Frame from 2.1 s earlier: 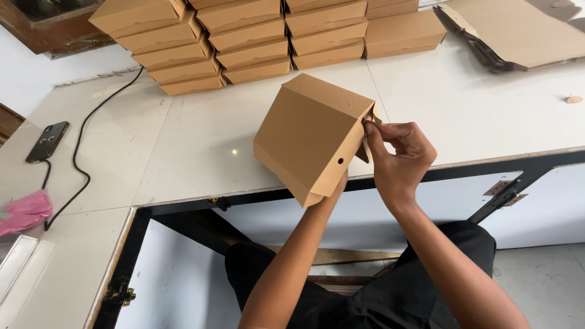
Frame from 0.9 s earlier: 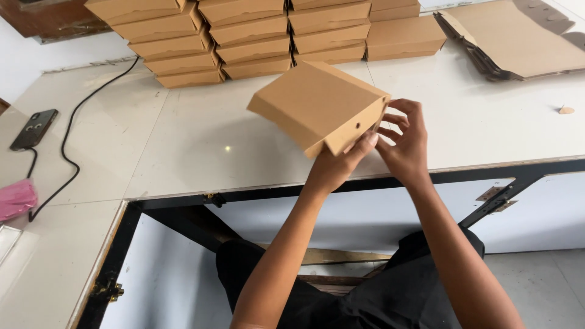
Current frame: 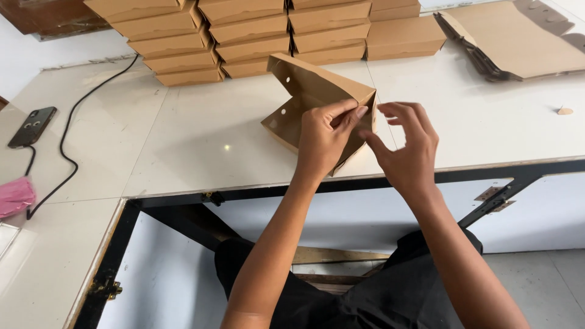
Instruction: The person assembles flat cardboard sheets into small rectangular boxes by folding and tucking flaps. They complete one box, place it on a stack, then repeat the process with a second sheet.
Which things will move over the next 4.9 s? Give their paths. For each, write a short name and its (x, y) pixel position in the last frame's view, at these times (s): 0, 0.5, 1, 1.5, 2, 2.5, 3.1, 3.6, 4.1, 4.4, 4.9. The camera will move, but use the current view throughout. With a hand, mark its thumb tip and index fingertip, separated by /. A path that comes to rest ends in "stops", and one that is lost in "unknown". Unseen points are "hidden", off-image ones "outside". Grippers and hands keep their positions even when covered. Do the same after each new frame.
brown cardboard clamshell box: (320, 110) (314, 112) (318, 112) (317, 112) (319, 114) (328, 109) (317, 106) (318, 114) (328, 107) (321, 113) (342, 114)
left hand: (362, 110)/(363, 118) (358, 114)/(355, 121) (348, 107)/(352, 109) (354, 111)/(355, 111) (348, 107)/(355, 115) (349, 115)/(359, 104) (354, 106)/(359, 91) (358, 101)/(361, 103) (359, 101)/(361, 103) (359, 110)/(361, 112) (308, 116)/(295, 98)
right hand: (361, 128)/(381, 102) (365, 113)/(364, 111) (369, 113)/(370, 110) (363, 119)/(364, 111) (362, 117)/(364, 113) (351, 103)/(372, 96) (359, 112)/(365, 87) (363, 106)/(372, 106) (354, 114)/(379, 98) (350, 119)/(381, 89) (398, 85)/(402, 64)

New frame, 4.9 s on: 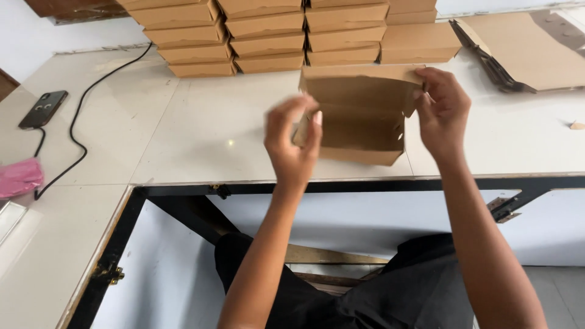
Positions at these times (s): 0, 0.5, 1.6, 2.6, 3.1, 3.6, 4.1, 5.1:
brown cardboard clamshell box: (358, 113) (371, 115) (391, 122) (390, 123) (391, 126) (395, 128) (393, 123) (355, 127)
left hand: (326, 114)/(314, 94) (309, 108)/(308, 100) (333, 103)/(336, 99) (341, 108)/(341, 105) (338, 106)/(335, 105) (349, 118)/(343, 116) (362, 122)/(340, 93) (296, 100)/(305, 69)
right hand: (416, 88)/(422, 67) (351, 119)/(380, 84) (347, 101)/(350, 107) (355, 109)/(356, 113) (352, 114)/(353, 113) (354, 115)/(361, 117) (353, 112)/(356, 115) (374, 139)/(393, 123)

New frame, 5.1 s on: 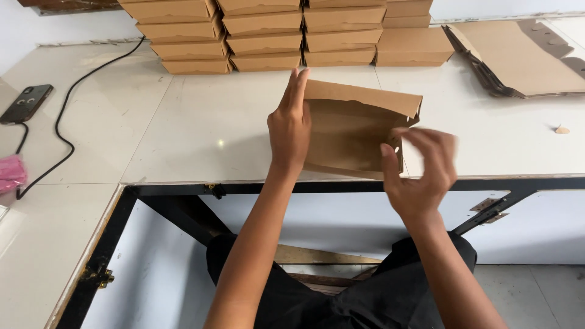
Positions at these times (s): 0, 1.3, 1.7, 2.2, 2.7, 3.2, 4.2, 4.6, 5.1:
brown cardboard clamshell box: (356, 128) (357, 150) (357, 151) (369, 149) (368, 134) (366, 133) (363, 133) stops
left hand: (297, 100)/(308, 69) (296, 130)/(293, 130) (298, 185)/(307, 130) (312, 161)/(323, 128) (321, 160)/(329, 113) (327, 144)/(323, 122) (323, 138)/(326, 121) stops
right hand: (378, 140)/(396, 125) (403, 144)/(398, 125) (398, 159)/(407, 114) (417, 145)/(416, 112) (437, 116)/(393, 104) (417, 115)/(399, 121) (417, 124)/(422, 111) (406, 122)/(412, 115) (404, 119)/(410, 113)

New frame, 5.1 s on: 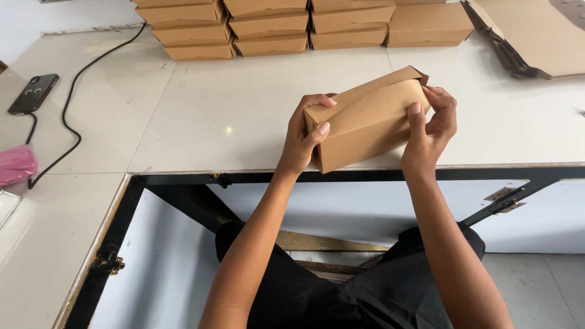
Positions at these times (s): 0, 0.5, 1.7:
brown cardboard clamshell box: (367, 119) (364, 121) (387, 113)
left hand: (329, 122)/(332, 105) (322, 116)/(328, 101) (348, 130)/(353, 90)
right hand: (418, 103)/(424, 97) (409, 104)/(419, 99) (421, 126)/(432, 79)

